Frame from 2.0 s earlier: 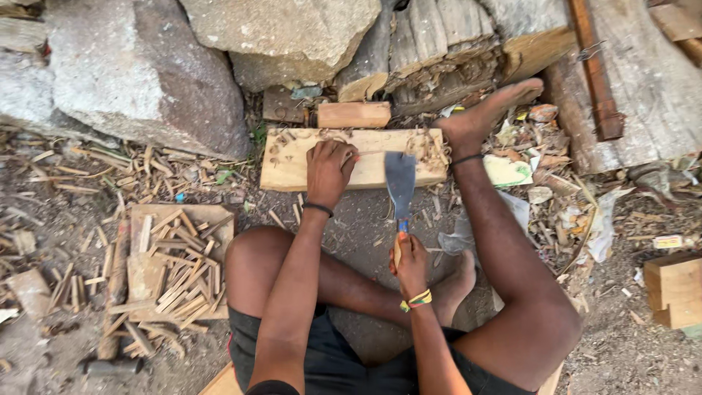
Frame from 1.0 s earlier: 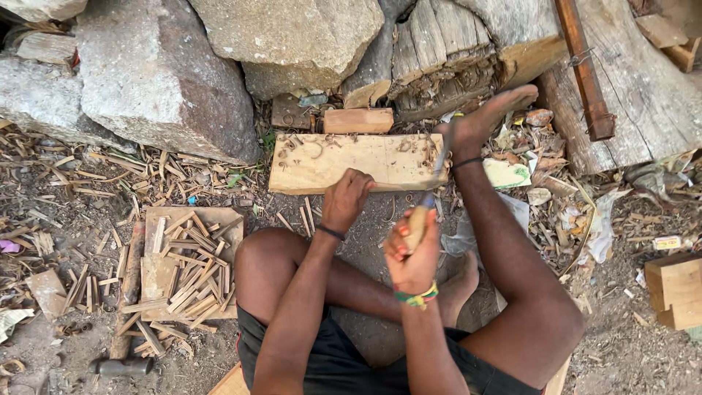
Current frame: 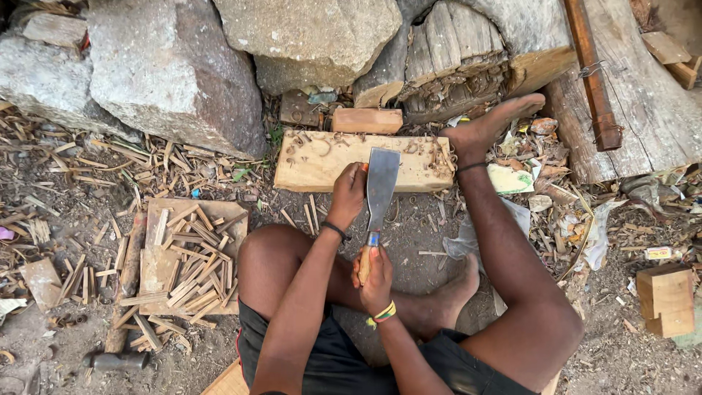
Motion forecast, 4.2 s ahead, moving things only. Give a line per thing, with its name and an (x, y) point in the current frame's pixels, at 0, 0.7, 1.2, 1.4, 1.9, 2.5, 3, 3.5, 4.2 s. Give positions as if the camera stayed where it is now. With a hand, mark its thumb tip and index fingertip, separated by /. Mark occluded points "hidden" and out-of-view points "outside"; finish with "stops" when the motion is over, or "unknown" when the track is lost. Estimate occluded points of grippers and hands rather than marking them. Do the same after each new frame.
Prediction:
wide chisel with wooden handle: (376, 217) (426, 180) (415, 195) (404, 204) (394, 204) (396, 200) (396, 202) (406, 202) (405, 205)
left hand: (363, 168)/(364, 176) (377, 186)/(383, 190) (262, 196)/(269, 198) (166, 244)/(177, 252) (35, 310)/(33, 308) (130, 247)/(126, 246) (172, 265)/(157, 263) (205, 242)/(198, 245) (380, 149)/(370, 151)
right hand: (378, 249)/(362, 253) (430, 204)/(410, 211) (417, 218)/(405, 226) (404, 224)/(396, 233) (394, 224)/(388, 232) (394, 219)/(390, 228) (394, 221)/(389, 229) (401, 223)/(398, 230) (401, 228)/(399, 241)

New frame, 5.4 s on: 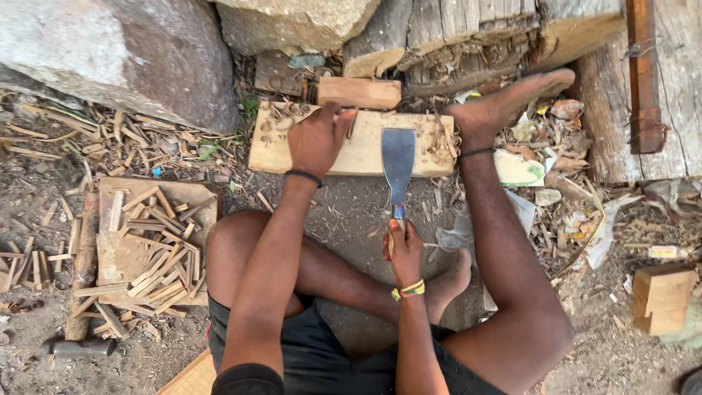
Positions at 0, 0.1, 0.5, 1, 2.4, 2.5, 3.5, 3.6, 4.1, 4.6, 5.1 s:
wide chisel with wooden handle: (398, 194) (400, 196) (395, 207) (393, 206) (381, 206) (382, 207) (379, 206) (378, 205) (375, 203) (378, 163) (392, 180)
left hand: (352, 115)/(336, 112) (342, 123)/(331, 117) (348, 143)/(340, 127) (368, 151)/(349, 111) (419, 207)/(399, 202) (419, 209)/(399, 204) (418, 205)/(397, 200) (418, 202)/(396, 199) (414, 199)/(393, 193) (418, 166)/(396, 168) (429, 186)/(411, 176)
right hand: (394, 221)/(390, 233) (397, 221)/(393, 232) (396, 236)/(388, 243) (397, 235)/(386, 243) (391, 239)/(378, 243) (391, 240)/(378, 243) (389, 236)/(375, 244) (387, 235)/(375, 245) (377, 232)/(367, 245) (379, 189)/(369, 207) (403, 202)/(383, 215)

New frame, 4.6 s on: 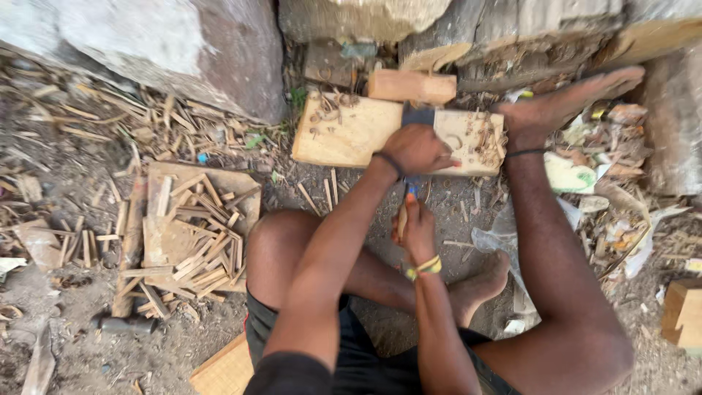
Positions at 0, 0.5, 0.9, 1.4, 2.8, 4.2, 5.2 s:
wide chisel with wooden handle: (414, 171) (429, 190) (430, 216) (422, 214) (419, 211) (417, 198) (439, 192)
left hand: (455, 178)/(430, 177) (469, 201)/(449, 188) (468, 224)/(455, 212) (463, 214)/(444, 206) (459, 209)/(436, 202) (456, 187)/(435, 185) (481, 198)/(455, 184)
right hand: (413, 198)/(400, 214) (437, 212)/(414, 223) (439, 246)/(423, 258) (433, 242)/(418, 254) (428, 240)/(414, 252) (419, 226)/(407, 235) (443, 219)/(421, 230)

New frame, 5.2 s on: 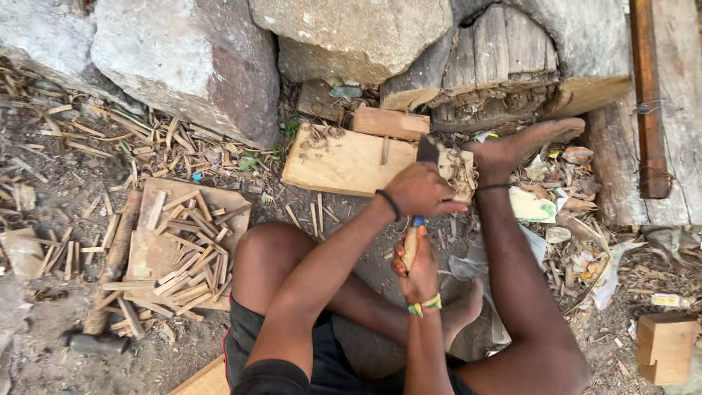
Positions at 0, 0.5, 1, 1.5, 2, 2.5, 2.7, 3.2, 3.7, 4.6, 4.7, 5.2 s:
wide chisel with wooden handle: (421, 204) (408, 225) (402, 225) (397, 222) (400, 182) (409, 198) (430, 213) (413, 224) (410, 227) (395, 227) stops
left hand: (459, 208)/(435, 197) (444, 224)/(421, 219) (436, 216)/(414, 217) (431, 216)/(411, 214) (437, 184)/(423, 185) (421, 188)/(413, 182) (393, 167)/(385, 147) (382, 169)/(378, 147) (394, 175)/(383, 137) (433, 229)/(410, 219) stops
right hand: (426, 229)/(406, 240) (415, 251)/(404, 262) (409, 252)/(398, 265) (395, 248)/(388, 261) (397, 207)/(389, 223) (414, 220)/(399, 231) (426, 238)/(415, 249) (407, 251)/(402, 259) (413, 255)/(401, 260) (402, 257)/(388, 261) (404, 256)/(389, 260) (408, 257)/(392, 259)

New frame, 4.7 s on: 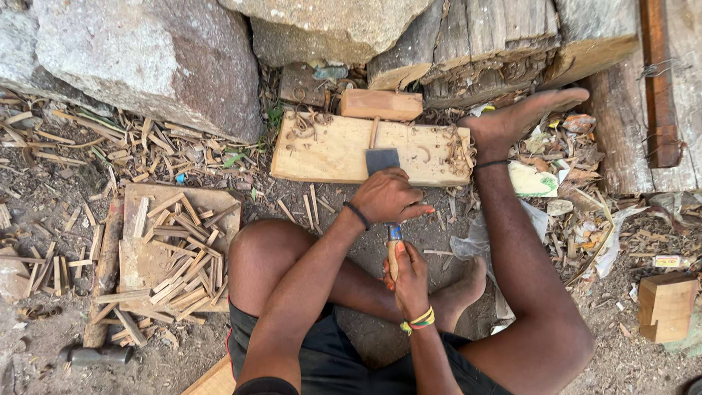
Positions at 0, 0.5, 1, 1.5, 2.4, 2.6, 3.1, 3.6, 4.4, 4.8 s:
wide chisel with wooden handle: (392, 214) (394, 212) (405, 210) (422, 208) (418, 209) (415, 210) (407, 212) (393, 214) stops
left hand: (429, 214)/(405, 205) (434, 214)/(410, 206) (425, 182)/(414, 168) (388, 157)/(379, 139) (370, 154)/(365, 123) (365, 153)/(354, 119) (366, 153)/(354, 119) (430, 222)/(424, 198) (430, 212)/(408, 201) (431, 213)/(409, 201)
right hand: (402, 244)/(387, 248) (406, 244)/(391, 247) (415, 243)/(400, 249) (429, 240)/(413, 240) (425, 240)/(409, 242) (423, 242)/(407, 243) (415, 243)/(401, 248) (403, 246)/(389, 252) stops

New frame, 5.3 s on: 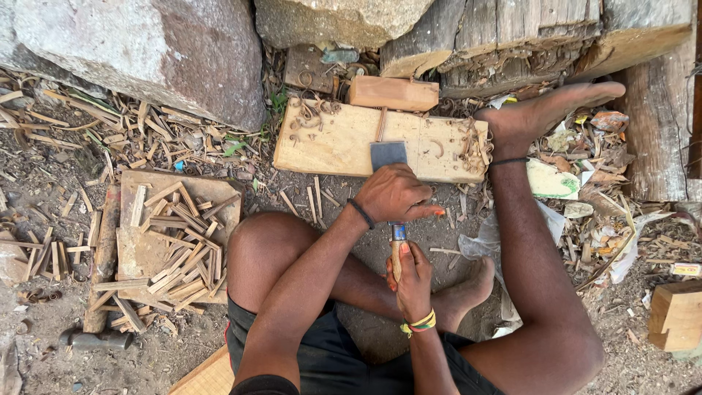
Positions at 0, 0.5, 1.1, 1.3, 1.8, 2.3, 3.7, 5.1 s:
wide chisel with wooden handle: (396, 210) (397, 210) (394, 209) (390, 209) (391, 200) (395, 177) (406, 208) (397, 168)
left hand: (440, 214)/(415, 201) (442, 214)/(415, 201) (439, 204)/(409, 198) (437, 201)/(407, 195) (438, 193)/(409, 187) (441, 166)/(420, 161) (446, 211)/(425, 202) (441, 151)/(420, 150)
right hand: (407, 244)/(391, 248) (408, 244)/(391, 246) (402, 241)/(387, 248) (396, 241)/(381, 248) (396, 230)/(383, 242) (399, 206)/(387, 217) (415, 240)/(405, 251) (401, 201)/(390, 212)

